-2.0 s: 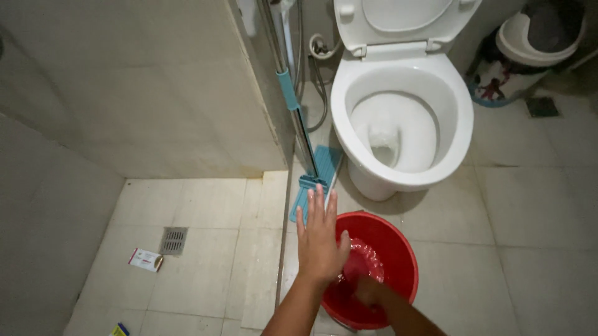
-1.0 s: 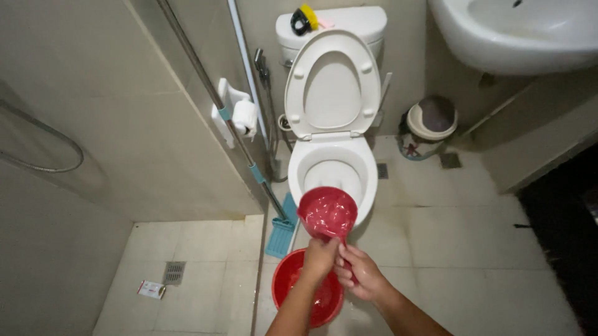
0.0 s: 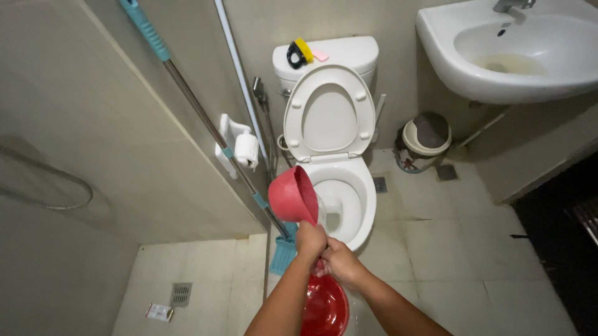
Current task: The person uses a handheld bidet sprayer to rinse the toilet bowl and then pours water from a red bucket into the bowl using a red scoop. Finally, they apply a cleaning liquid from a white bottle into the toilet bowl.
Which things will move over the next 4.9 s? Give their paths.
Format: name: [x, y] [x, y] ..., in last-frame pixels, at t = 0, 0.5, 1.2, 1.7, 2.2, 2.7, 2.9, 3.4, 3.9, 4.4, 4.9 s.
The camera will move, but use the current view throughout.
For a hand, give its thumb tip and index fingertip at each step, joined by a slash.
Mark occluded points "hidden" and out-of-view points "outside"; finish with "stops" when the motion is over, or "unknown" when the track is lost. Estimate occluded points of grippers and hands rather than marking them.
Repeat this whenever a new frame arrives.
red plastic water scoop: [293, 196] [304, 162] [344, 189] [358, 243] [327, 299] [322, 302] [317, 311] [313, 318] outside outside hidden
left hand: [317, 224]/[310, 226] [311, 203]/[304, 201] [349, 220]/[353, 216] [334, 274]/[328, 269] [308, 297]/[297, 264] [300, 305]/[286, 267] [297, 307]/[283, 270] [297, 305]/[284, 269] [302, 312]/[285, 276] [336, 327]/[314, 280] [433, 309]/[406, 254]
right hand: [320, 246]/[311, 246] [313, 233]/[306, 226] [348, 269]/[342, 250] [354, 321]/[350, 306] outside/[327, 335] [322, 325]/[321, 323] [319, 322]/[319, 319] [324, 307]/[324, 303] [309, 319]/[302, 286] outside/[352, 290] [462, 316]/[462, 259]

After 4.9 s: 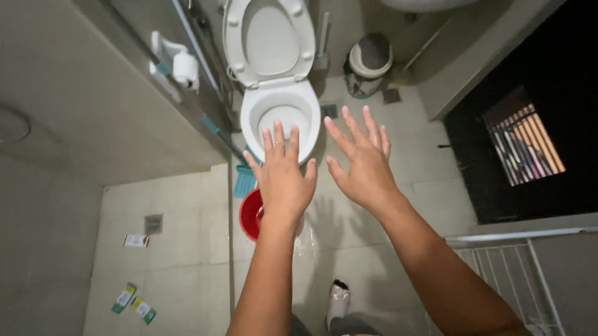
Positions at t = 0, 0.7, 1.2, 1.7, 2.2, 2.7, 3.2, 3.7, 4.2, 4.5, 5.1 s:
left hand: [313, 164]/[294, 128] [356, 96]/[346, 53] [432, 29]/outside outside outside outside outside outside outside outside outside
right hand: [329, 164]/[325, 122] [387, 96]/[395, 51] [462, 33]/outside outside outside outside outside outside outside outside outside

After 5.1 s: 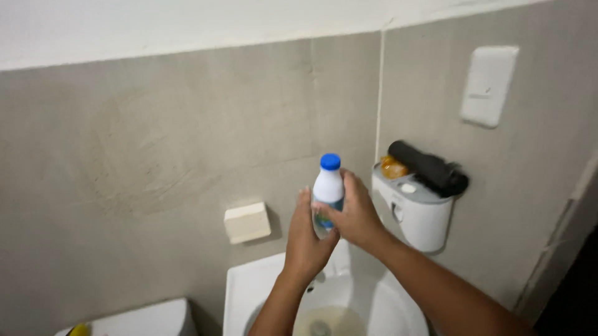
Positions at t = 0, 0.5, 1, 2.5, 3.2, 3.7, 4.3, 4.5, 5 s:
white cleaner bottle with blue label: [328, 194] [287, 261] [268, 294] [267, 278] [262, 302] [260, 326] outside outside outside
blue bottle cap: [330, 161] [295, 232] [272, 268] [270, 258] [266, 281] [265, 289] outside outside outside
left hand: [338, 228]/[306, 187] [300, 283]/[280, 256] [280, 314]/[269, 292] [281, 298]/[267, 276] [276, 327]/[265, 301] outside/[263, 320] outside outside outside
right hand: [317, 204]/[338, 168] [292, 240]/[300, 227] [261, 276]/[278, 267] [267, 271]/[269, 255] [262, 290]/[278, 278] [275, 302]/[274, 280] outside outside outside

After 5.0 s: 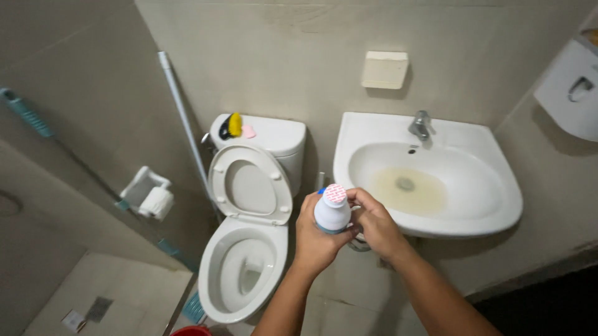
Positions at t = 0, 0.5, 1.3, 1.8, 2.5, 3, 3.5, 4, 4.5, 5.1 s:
white cleaner bottle with blue label: [333, 211] [275, 224] [203, 253] [186, 266] [177, 294] [193, 283] [202, 274] [207, 280] [216, 285] [211, 264]
blue bottle cap: [321, 191] [263, 204] [160, 244] [146, 273] [140, 287] [135, 287] [158, 267] [149, 273] [153, 280] [154, 280]
left hand: [356, 232]/[336, 197] [299, 244]/[279, 211] [182, 279]/[173, 249] [160, 274]/[135, 279] [144, 287]/[157, 289] [143, 290]/[145, 275] [166, 274]/[163, 258] [157, 274]/[154, 264] [159, 281]/[156, 271] [161, 281]/[156, 271]
right hand: [353, 212]/[339, 199] [308, 235]/[293, 212] [186, 281]/[204, 245] [166, 295]/[186, 255] [159, 326]/[176, 276] [174, 315]/[193, 279] [190, 298]/[209, 269] [204, 303]/[221, 284] [214, 308]/[232, 293] [204, 286]/[225, 274]

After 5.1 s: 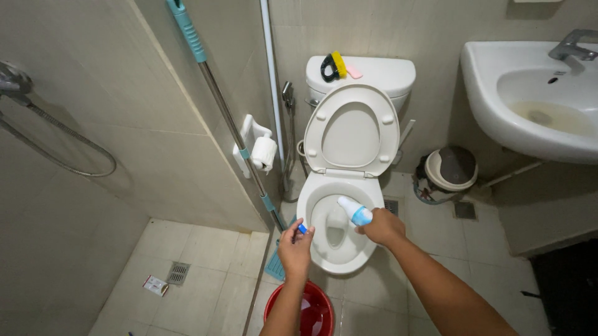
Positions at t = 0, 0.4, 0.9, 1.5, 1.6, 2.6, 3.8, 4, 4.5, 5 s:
white cleaner bottle with blue label: [356, 212] [351, 210] [352, 199] [386, 170] [387, 168] [368, 160] [335, 169] [338, 162] [325, 161] [322, 177]
blue bottle cap: [303, 229] [304, 226] [305, 208] [327, 185] [327, 184] [315, 182] [295, 190] [294, 190] [288, 189] [286, 196]
left hand: [313, 229]/[301, 220] [314, 227]/[303, 218] [315, 208]/[305, 199] [336, 185]/[326, 178] [336, 184]/[327, 177] [324, 181]/[314, 174] [304, 191]/[294, 183] [301, 190]/[293, 183] [292, 188]/[288, 184] [290, 194]/[286, 190]
right hand: [356, 233]/[372, 222] [354, 231]/[368, 219] [354, 217]/[368, 205] [392, 187]/[402, 177] [392, 185]/[403, 174] [373, 175]/[383, 166] [340, 184]/[349, 178] [341, 177]/[351, 168] [329, 176]/[338, 169] [326, 192]/[336, 182]

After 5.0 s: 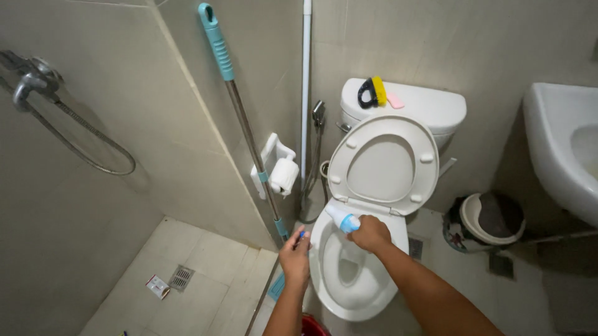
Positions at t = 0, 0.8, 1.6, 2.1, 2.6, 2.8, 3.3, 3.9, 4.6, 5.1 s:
white cleaner bottle with blue label: [344, 219] [378, 277] [381, 301] [352, 277] [341, 221] [341, 205] [354, 188] [341, 193] [417, 202] [436, 238]
blue bottle cap: [303, 234] [313, 270] [314, 283] [303, 269] [298, 235] [300, 230] [305, 224] [306, 218] [339, 220] [354, 241]
left hand: [307, 234]/[303, 227] [321, 275]/[316, 261] [323, 289]/[317, 273] [311, 273]/[305, 260] [305, 238]/[298, 228] [307, 232]/[300, 223] [313, 225]/[305, 217] [313, 219]/[305, 212] [347, 224]/[338, 214] [362, 247]/[355, 234]
right hand: [347, 237]/[359, 227] [377, 302]/[396, 291] [380, 330]/[400, 317] [355, 303]/[371, 285] [346, 243]/[356, 232] [347, 225]/[356, 213] [356, 205]/[367, 197] [346, 210]/[355, 199] [419, 222]/[433, 213] [436, 263]/[453, 251]

